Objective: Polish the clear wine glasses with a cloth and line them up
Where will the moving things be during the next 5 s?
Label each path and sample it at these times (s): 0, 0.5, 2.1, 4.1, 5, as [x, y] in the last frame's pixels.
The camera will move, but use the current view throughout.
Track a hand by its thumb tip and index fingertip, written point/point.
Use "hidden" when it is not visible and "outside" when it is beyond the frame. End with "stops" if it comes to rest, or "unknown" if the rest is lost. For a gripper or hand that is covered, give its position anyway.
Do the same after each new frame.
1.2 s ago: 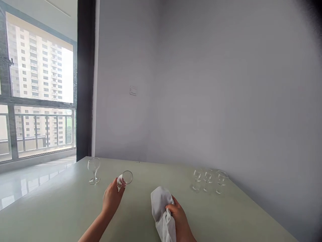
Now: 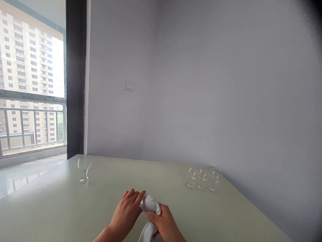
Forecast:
clear wine glass: [147, 204] [149, 215] [152, 217] [139, 190] [129, 183]
white polishing cloth: [151, 214] [157, 216] [163, 218] [147, 221] [143, 215]
left hand: [139, 204]/[146, 197] [149, 217]/[147, 215] [148, 220]/[144, 228] [144, 197]/[145, 191] [136, 185]/[135, 183]
right hand: [149, 212]/[149, 211] [157, 226]/[157, 222] [161, 230]/[163, 228] [146, 195]/[141, 208] [144, 201]/[143, 200]

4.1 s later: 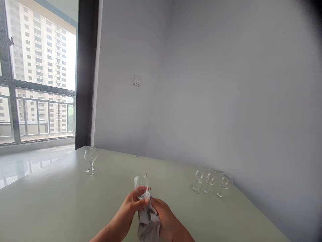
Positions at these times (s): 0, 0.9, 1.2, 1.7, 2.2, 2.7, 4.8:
clear wine glass: [143, 189] [133, 180] [129, 179] [135, 186] [178, 176] [185, 174] [185, 174]
clear wine glass: [91, 160] [91, 160] [91, 160] [91, 160] [91, 160] [91, 160] [127, 177]
white polishing cloth: [148, 220] [146, 214] [144, 217] [156, 225] [156, 225] [156, 225] hidden
left hand: [148, 197]/[148, 190] [140, 184]/[138, 181] [137, 182]/[133, 175] [144, 191]/[135, 178] [143, 209]/[147, 197] [145, 213]/[149, 210] [131, 184]/[130, 182]
right hand: [150, 195]/[144, 208] [148, 202]/[147, 200] [144, 201]/[141, 210] [147, 200]/[146, 195] [173, 185]/[173, 190] [180, 182]/[182, 184] unknown

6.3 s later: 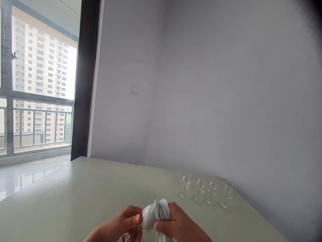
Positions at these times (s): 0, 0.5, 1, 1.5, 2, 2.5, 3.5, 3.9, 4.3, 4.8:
clear wine glass: [147, 218] [150, 224] [149, 206] [149, 201] [154, 205] [156, 205] [143, 200] [138, 197] [130, 190] [133, 192]
white polishing cloth: [158, 216] [159, 220] [159, 215] [179, 205] [153, 203] [154, 208] [149, 220] [152, 215] [147, 207] [147, 223]
left hand: [142, 214]/[144, 230] [143, 215]/[144, 241] [149, 217]/[144, 215] [142, 207]/[152, 213] [150, 213]/[151, 235] [146, 209]/[154, 233] [147, 208]/[150, 199] [143, 200]/[141, 193] [134, 191]/[133, 192] [138, 195]/[140, 195]
right hand: [160, 227]/[159, 219] [161, 238]/[159, 233] [155, 216]/[154, 216] [180, 188]/[182, 200] [152, 213]/[148, 195] [161, 200]/[143, 208] [146, 218]/[141, 218] [151, 215]/[147, 215] [147, 215]/[147, 199] [146, 218]/[145, 219]

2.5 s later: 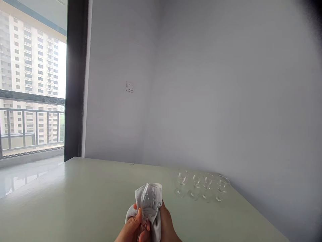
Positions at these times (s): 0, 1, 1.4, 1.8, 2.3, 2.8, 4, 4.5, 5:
clear wine glass: [149, 204] [136, 199] [132, 197] [123, 190] [126, 191] [116, 191] [151, 196] [171, 179] [171, 179]
white polishing cloth: [148, 207] [143, 219] [147, 213] [141, 206] [141, 222] [140, 222] [141, 219] [143, 223] [145, 227]
left hand: [140, 208]/[149, 231] [141, 207]/[145, 198] [137, 199]/[136, 191] [128, 190]/[128, 192] [132, 194]/[134, 195] [128, 191]/[125, 189] [144, 213]/[138, 200] unknown
right hand: [155, 198]/[137, 207] [140, 217]/[136, 217] [146, 213]/[142, 214] [142, 214]/[141, 197] [140, 217]/[139, 218] [146, 205]/[141, 211] [148, 209]/[146, 207] [167, 188]/[168, 189] [167, 189]/[169, 189]

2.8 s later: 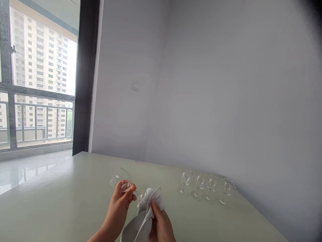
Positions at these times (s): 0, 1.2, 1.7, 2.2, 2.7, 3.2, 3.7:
clear wine glass: [124, 186] [156, 193] [175, 178] stops
white polishing cloth: [145, 216] [146, 214] [147, 218] [149, 222] [144, 236] outside [149, 231]
left hand: [135, 186]/[131, 184] [149, 209]/[143, 196] unknown
right hand: [152, 201]/[146, 207] [152, 206]/[150, 203] [170, 186]/[172, 188] [171, 188]/[172, 188] [148, 226]/[154, 230] outside outside

